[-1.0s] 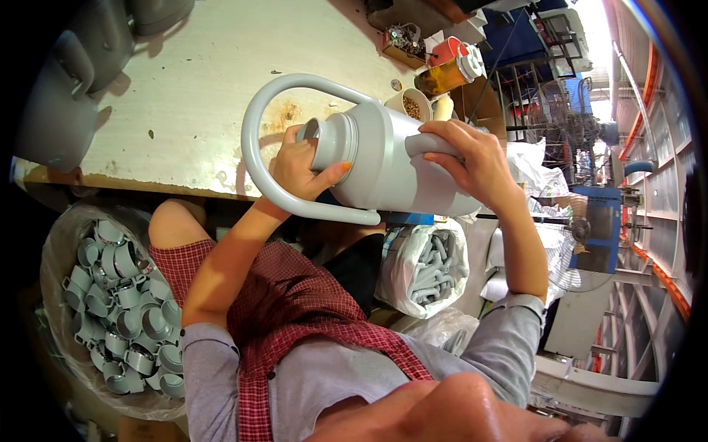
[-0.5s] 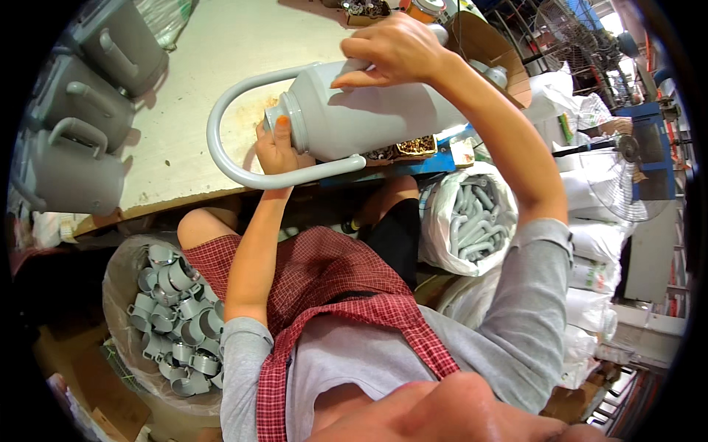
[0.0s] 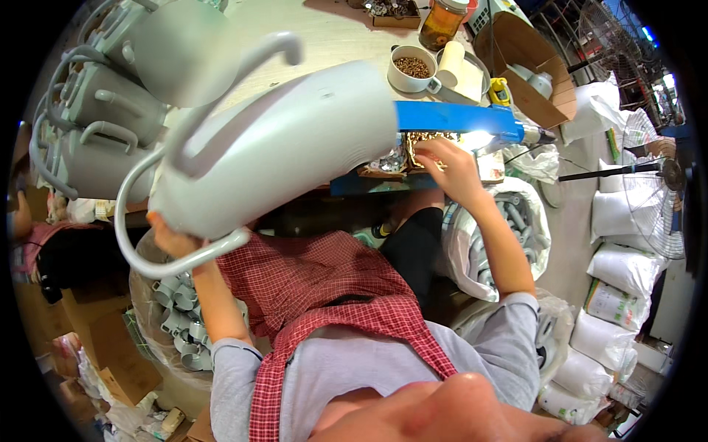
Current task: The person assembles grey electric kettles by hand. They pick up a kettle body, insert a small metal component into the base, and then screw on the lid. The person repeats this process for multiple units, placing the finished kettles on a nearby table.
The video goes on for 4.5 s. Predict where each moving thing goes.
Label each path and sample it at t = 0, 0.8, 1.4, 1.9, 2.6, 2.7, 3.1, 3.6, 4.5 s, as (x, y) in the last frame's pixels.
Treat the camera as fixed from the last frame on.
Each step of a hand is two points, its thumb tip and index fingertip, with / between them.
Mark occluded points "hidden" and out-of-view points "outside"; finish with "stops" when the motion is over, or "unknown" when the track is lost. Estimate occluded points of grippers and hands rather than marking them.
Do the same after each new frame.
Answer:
grey kettle body with side handle: (271, 149) (223, 181) (136, 238) (145, 217) (187, 174) (204, 179) (243, 162) (250, 160) (291, 134)
small brass rivet: hidden hidden (318, 106) (333, 99) (333, 99) (333, 99) (333, 99) (333, 99) hidden
small silver washer: hidden hidden hidden hidden (386, 128) (368, 96) (344, 97) (342, 97) hidden
left hand: (149, 215)/(165, 188) (149, 263)/(157, 239) (171, 271)/(174, 256) (177, 265)/(182, 252) (141, 260)/(144, 238) (134, 256)/(141, 231) (141, 234)/(152, 212) (143, 229)/(156, 206) (173, 176)/(193, 161)
right hand: (423, 156)/(420, 148) (382, 155)/(376, 145) (336, 99)/(351, 98) (384, 151)/(382, 146) (393, 134)/(389, 127) (380, 103)/(373, 95) (357, 103)/(350, 94) (355, 99)/(352, 91) (394, 121)/(402, 107)

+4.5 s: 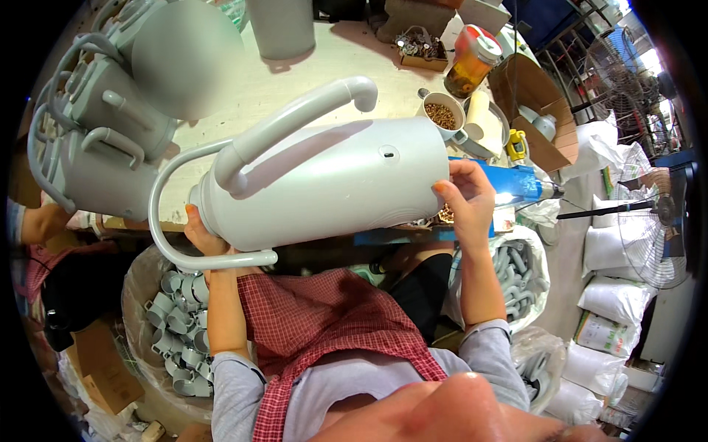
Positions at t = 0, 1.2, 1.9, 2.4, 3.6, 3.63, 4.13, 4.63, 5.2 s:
grey kettle body with side handle: (326, 182) (325, 183) (321, 190) (242, 139) (343, 257) (341, 258) (337, 289) (185, 246) (145, 138)
grey kettle body without side handle: (281, 24) (281, 24) (281, 24) (281, 24) (281, 24) (281, 24) (281, 24) (281, 24) (269, 32)
round grey screw-on base lid: hidden hidden hidden hidden (467, 260) (465, 262) (443, 271) (321, 245) (184, 183)
left hand: (185, 207)/(207, 191) (188, 200)/(214, 200) (188, 209)/(208, 202) (247, 202)/(258, 195) (222, 279)/(232, 266) (221, 277)/(231, 264) (194, 342)/(215, 309) (56, 309)/(59, 280) (95, 79)/(87, 100)
right hand: (435, 182)/(443, 167) (388, 154)/(383, 119) (395, 150)/(392, 124) (535, 285)/(554, 275) (458, 358)/(489, 308) (459, 361)/(488, 310) (468, 281)/(451, 269) (341, 266)/(340, 223) outside

